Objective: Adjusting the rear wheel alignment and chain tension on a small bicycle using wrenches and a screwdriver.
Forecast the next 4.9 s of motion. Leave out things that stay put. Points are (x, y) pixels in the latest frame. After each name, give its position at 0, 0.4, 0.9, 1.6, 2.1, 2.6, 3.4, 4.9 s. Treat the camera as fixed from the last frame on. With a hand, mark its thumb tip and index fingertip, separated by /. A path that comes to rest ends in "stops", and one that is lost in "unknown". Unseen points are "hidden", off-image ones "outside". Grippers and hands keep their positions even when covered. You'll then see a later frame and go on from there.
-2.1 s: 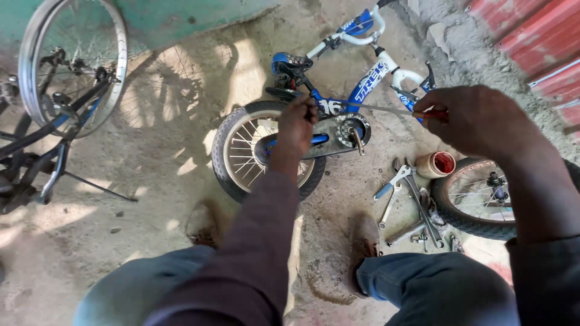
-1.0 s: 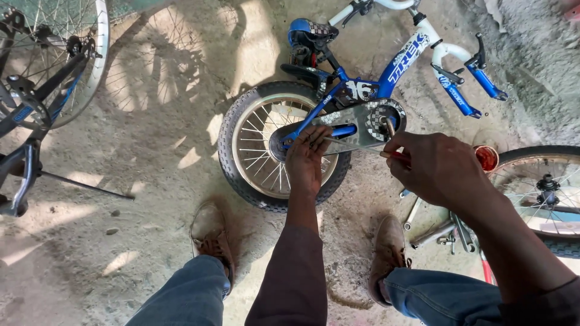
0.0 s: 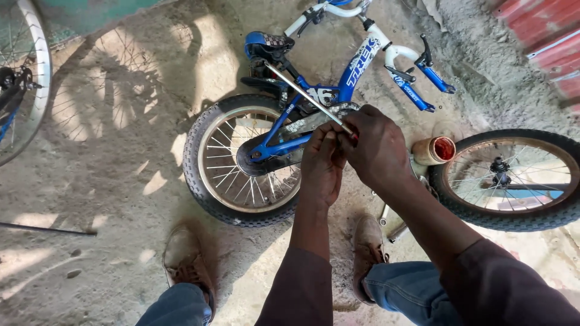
long red-handled screwdriver: (322, 109) (339, 90) (323, 101) (325, 96) (321, 98) (314, 100) (317, 101) (323, 98)
small dark metal bolt and nut: hidden (340, 140) (333, 137) (328, 135) (332, 134) (328, 136) (328, 135) (332, 130)
left hand: (332, 133)/(340, 127) (330, 128)/(341, 121) (322, 123)/(332, 117) (313, 125)/(320, 118) (318, 123)/(327, 118) (315, 124)/(321, 120) (313, 126)/(325, 114) (315, 123)/(332, 106)
right hand: (343, 138)/(343, 127) (355, 131)/(354, 122) (352, 141)/(346, 134) (351, 142)/(345, 129) (344, 142)/(343, 131) (337, 144)/(337, 133) (344, 144)/(338, 131) (343, 141)/(346, 130)

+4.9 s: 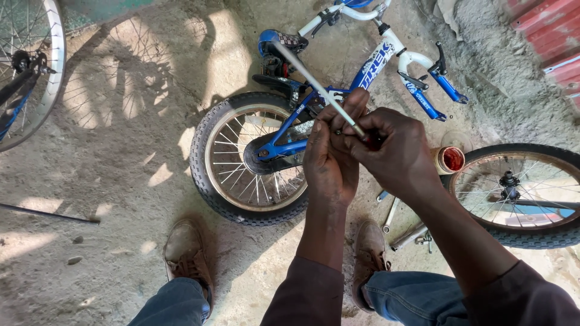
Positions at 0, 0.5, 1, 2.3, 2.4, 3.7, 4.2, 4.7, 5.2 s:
long red-handled screwdriver: (331, 100) (349, 81) (344, 84) (344, 169) (341, 167) (342, 122) (337, 118) (333, 117) (336, 108)
small dark metal bolt and nut: (338, 132) (348, 128) (345, 131) (293, 169) (295, 169) hidden hidden hidden hidden
left hand: (322, 124)/(339, 108) (341, 127)/(349, 111) (335, 130)/(339, 121) (283, 167)/(294, 172) (288, 167)/(296, 173) (321, 138)/(334, 144) (322, 136)/(334, 142) (321, 136)/(330, 139) (336, 134)/(345, 139)
right hand: (348, 144)/(352, 133) (355, 128)/(358, 130) (353, 126)/(354, 138) (375, 176)/(370, 169) (370, 175)/(364, 166) (353, 155)/(349, 149) (347, 158)/(345, 152) (346, 156)/(343, 150) (347, 139)/(347, 132)

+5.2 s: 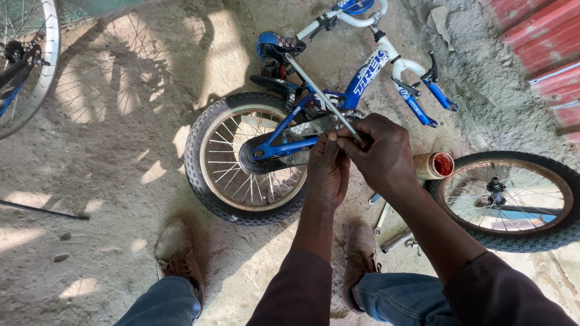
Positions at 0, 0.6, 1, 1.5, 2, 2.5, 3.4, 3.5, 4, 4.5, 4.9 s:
long red-handled screwdriver: (333, 109) (318, 129) (314, 124) (311, 135) (353, 97) (351, 96) (330, 119) (326, 119) (331, 143) stops
small dark metal bolt and nut: hidden hidden hidden hidden (342, 137) (344, 140) (302, 141) (297, 141) (278, 142) stops
left hand: (332, 135)/(340, 140) (291, 134)/(333, 121) (279, 140)/(336, 116) (289, 137)/(338, 117) (338, 138)/(346, 134) (338, 137)/(341, 130) (333, 151)/(340, 147) (331, 149)/(340, 148) (270, 144)/(274, 139) stops
right hand: (342, 140)/(343, 133) (342, 157)/(337, 148) (336, 159)/(331, 150) (335, 162)/(333, 152) (347, 143)/(351, 138) (349, 138)/(350, 135) (345, 147)/(348, 149) (344, 147)/(346, 148) (355, 152)/(349, 144) (364, 153)/(355, 140) (364, 151)/(357, 139)

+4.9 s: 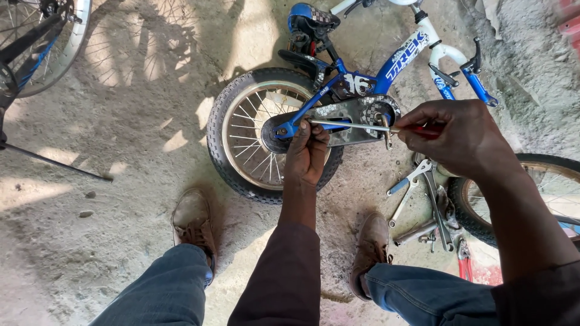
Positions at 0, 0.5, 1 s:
long red-handled screwdriver: (373, 128) (375, 134) (356, 160)
small dark metal bolt and nut: (309, 123) (315, 128) (325, 152)
left hand: (302, 126)/(308, 121) (308, 132)/(315, 127) (317, 153)/(323, 148)
right hand: (407, 142)/(401, 128) (404, 147)/(400, 138) (372, 169)/(374, 161)

